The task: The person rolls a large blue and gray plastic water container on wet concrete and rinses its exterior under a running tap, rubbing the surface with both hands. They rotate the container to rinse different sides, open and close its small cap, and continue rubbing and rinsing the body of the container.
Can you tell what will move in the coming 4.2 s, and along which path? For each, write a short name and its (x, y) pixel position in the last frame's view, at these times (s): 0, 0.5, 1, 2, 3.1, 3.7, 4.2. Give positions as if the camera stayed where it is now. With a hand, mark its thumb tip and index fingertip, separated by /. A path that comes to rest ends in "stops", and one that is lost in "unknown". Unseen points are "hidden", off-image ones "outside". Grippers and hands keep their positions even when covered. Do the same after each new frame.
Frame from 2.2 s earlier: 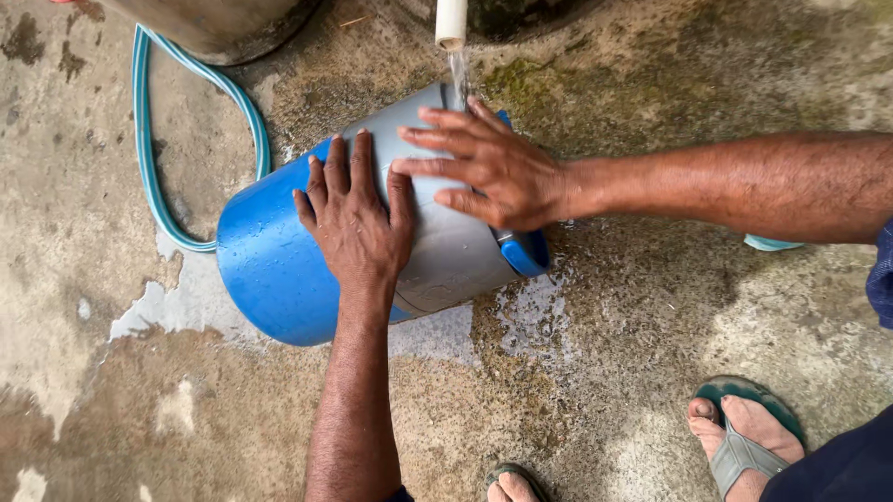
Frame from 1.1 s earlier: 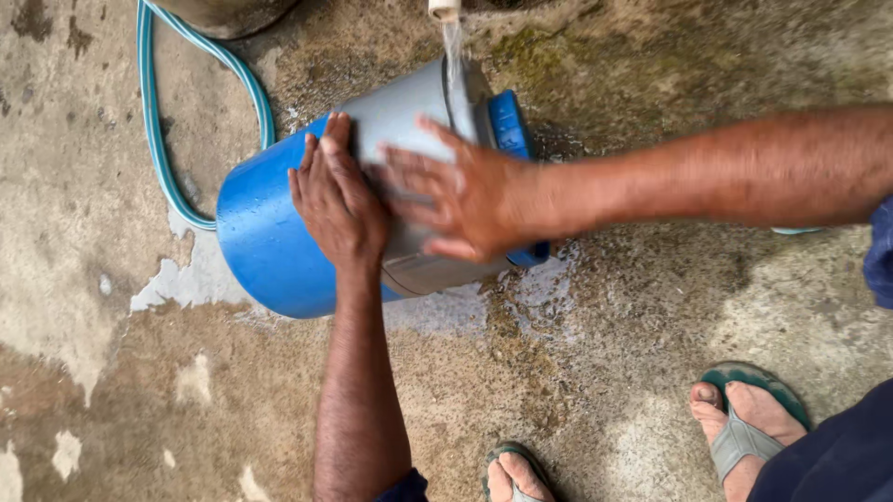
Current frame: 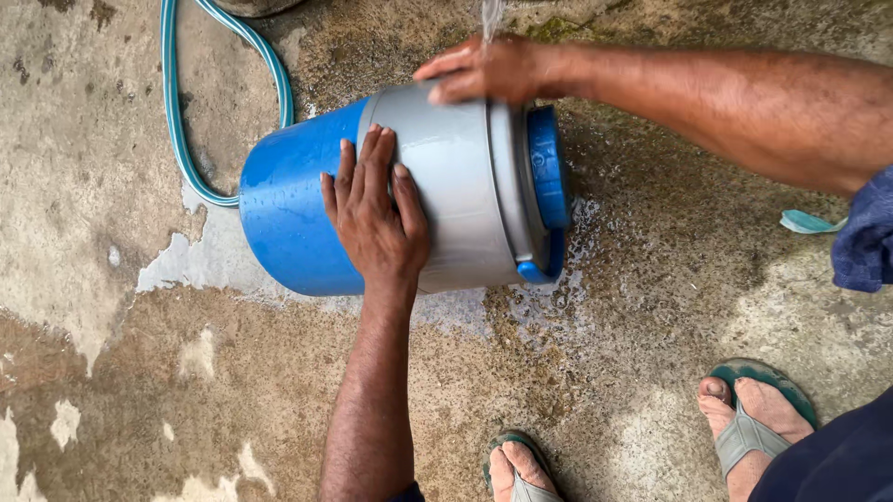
blue and gray plastic water container: (405, 192) (404, 171) (408, 185) (490, 133) (484, 115) stops
left hand: (398, 167)/(387, 131) (391, 99)/(391, 84) (342, 145)/(310, 127) (368, 69)/(320, 79) (590, 29)/outside (503, 114)/(469, 44) (452, 59)/(398, 21)
right hand: (438, 101)/(424, 80) (482, 175)/(436, 139) (536, 108)/(548, 83) (662, 36)/(630, 72) (660, 22)/(631, 76) (661, 23)/(632, 71) (668, 23)/(644, 53)

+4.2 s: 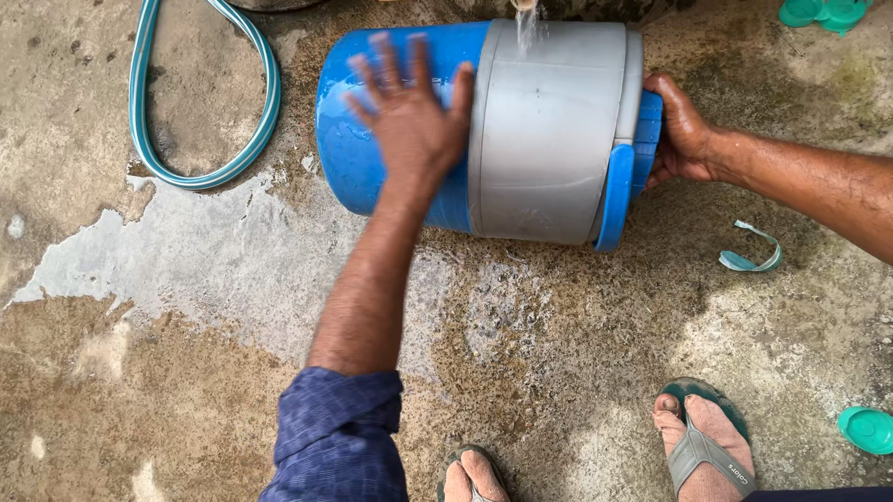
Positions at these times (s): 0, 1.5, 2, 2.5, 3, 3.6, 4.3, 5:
blue and gray plastic water container: (483, 130) (496, 158) (512, 153) (508, 159) (504, 155) (503, 158) (497, 160) (487, 214)
left hand: (463, 73)/(417, 31) (348, 102)/(343, 131) (357, 136)/(352, 148) (516, 123)/(468, 67) (649, 113)/(637, 64) (405, 73)/(351, 57) (388, 80)/(376, 56) (335, 121)/(309, 142)
right hand: (646, 80)/(616, 109) (657, 124)/(631, 109) (665, 216)/(678, 96) (654, 217)/(668, 101) (658, 217)/(668, 102) (625, 106)/(615, 52) (472, 231)/(431, 165) (657, 118)/(622, 161)

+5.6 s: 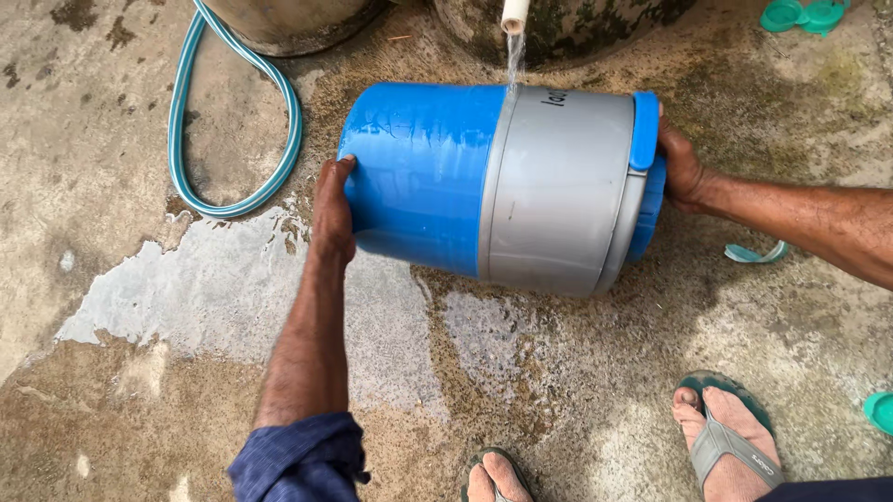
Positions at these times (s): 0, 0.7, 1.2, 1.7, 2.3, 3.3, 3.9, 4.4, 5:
blue and gray plastic water container: (500, 184) (494, 176) (503, 174) (498, 174) (497, 169) (496, 162) (489, 146) (485, 157) (483, 199)
left hand: (348, 158)/(356, 162) (396, 125)/(338, 115) (541, 141)/(493, 86) (375, 146)/(329, 127) (514, 123)/(482, 79) (480, 90)/(474, 67) (482, 54)/(476, 56) (500, 106)/(473, 69) (478, 182)/(452, 144)
right hand: (655, 105)/(606, 123) (497, 112)/(496, 66) (502, 87)/(489, 70) (490, 95)/(488, 67) (508, 59)/(498, 68) (487, 70)/(497, 53) (582, 254)/(524, 250) (560, 163)/(522, 108) (604, 86)/(593, 109)

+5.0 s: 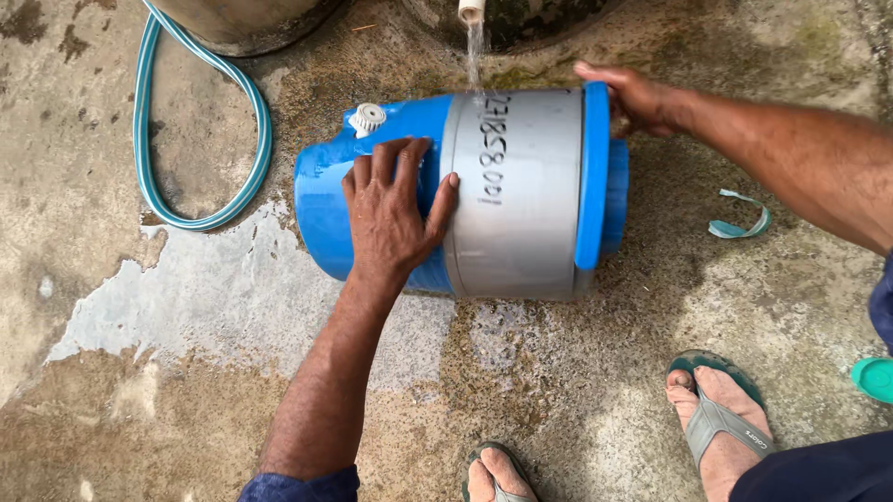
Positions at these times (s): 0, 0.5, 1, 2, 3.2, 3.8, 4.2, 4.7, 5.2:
blue and gray plastic water container: (460, 194) (471, 231) (529, 208) (560, 184) (563, 183) (560, 194) (560, 186) stops
left hand: (451, 180)/(422, 142) (367, 158)/(319, 162) (424, 117)/(392, 126) (474, 95)/(449, 58) (451, 106)/(443, 129) (421, 139)/(419, 140) (408, 128)/(401, 117) (424, 129)/(429, 107) (429, 121)/(437, 117)
right hand: (576, 67)/(568, 89) (609, 129)/(578, 159) (690, 105)/(630, 134) (487, 138)/(485, 62) (505, 129)/(495, 102) (457, 99)/(419, 90) (499, 123)/(492, 109) (481, 158)/(472, 125) (490, 141)/(488, 113)

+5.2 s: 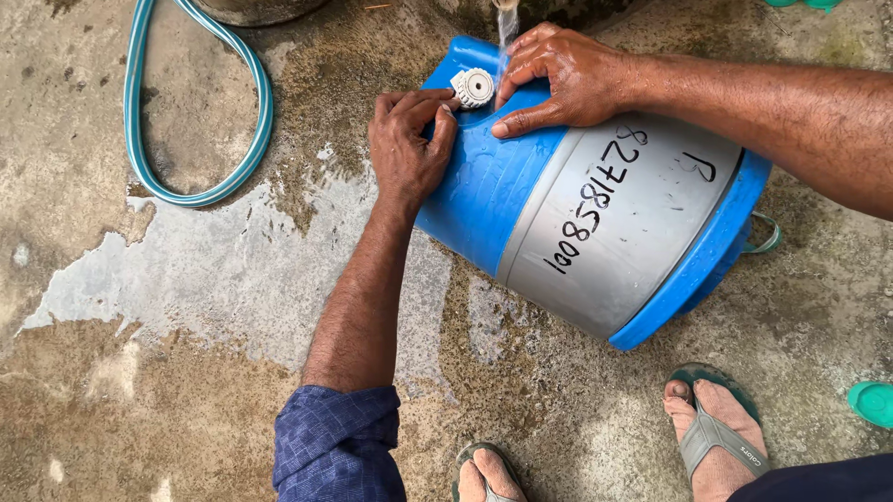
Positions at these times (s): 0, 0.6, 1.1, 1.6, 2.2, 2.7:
blue and gray plastic water container: (575, 184) (583, 185) (580, 183) (566, 203) (546, 237) (630, 175)
left hand: (445, 111)/(453, 106) (437, 102)/(449, 87) (436, 107)/(449, 86) (410, 90)/(401, 103) (436, 85)/(411, 108) (465, 89)/(437, 108)
right hand: (507, 136)/(506, 106) (517, 62)/(486, 58) (510, 59)/(478, 51) (654, 69)/(642, 90) (667, 244)/(639, 261) (757, 79)/(759, 110)

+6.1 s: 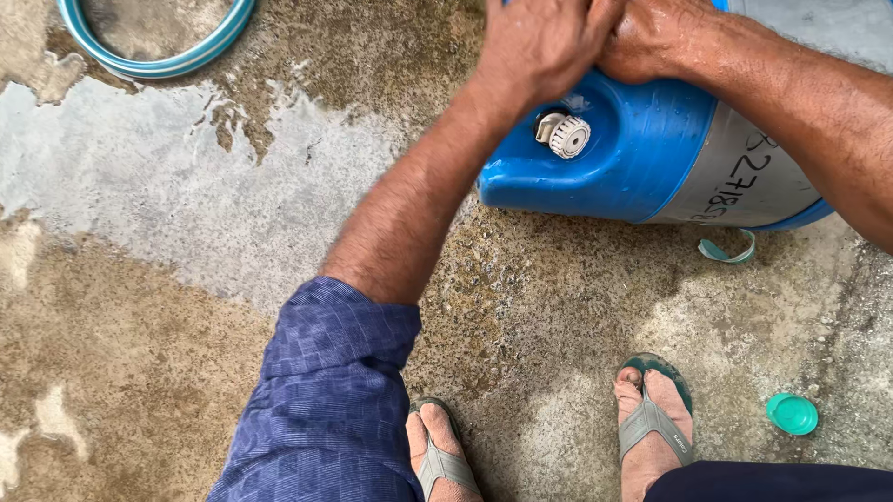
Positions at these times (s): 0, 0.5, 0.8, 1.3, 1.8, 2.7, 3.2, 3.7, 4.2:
blue and gray plastic water container: (684, 100) (690, 100) (697, 101) (698, 95) (701, 74) (664, 130) (654, 128) (663, 124) (669, 114)
left hand: (603, 12)/outside outside outside (481, 1)/(537, 13) outside (507, 58)/(469, 2) (495, 59)/(459, 9) (477, 39)/(451, 18) (501, 13)/(477, 53)
right hand: (568, 31)/(580, 16) (560, 41)/outside (556, 47)/outside (560, 21)/(579, 9) outside outside outside (567, 139)/(520, 56) (839, 25)/(786, 42)

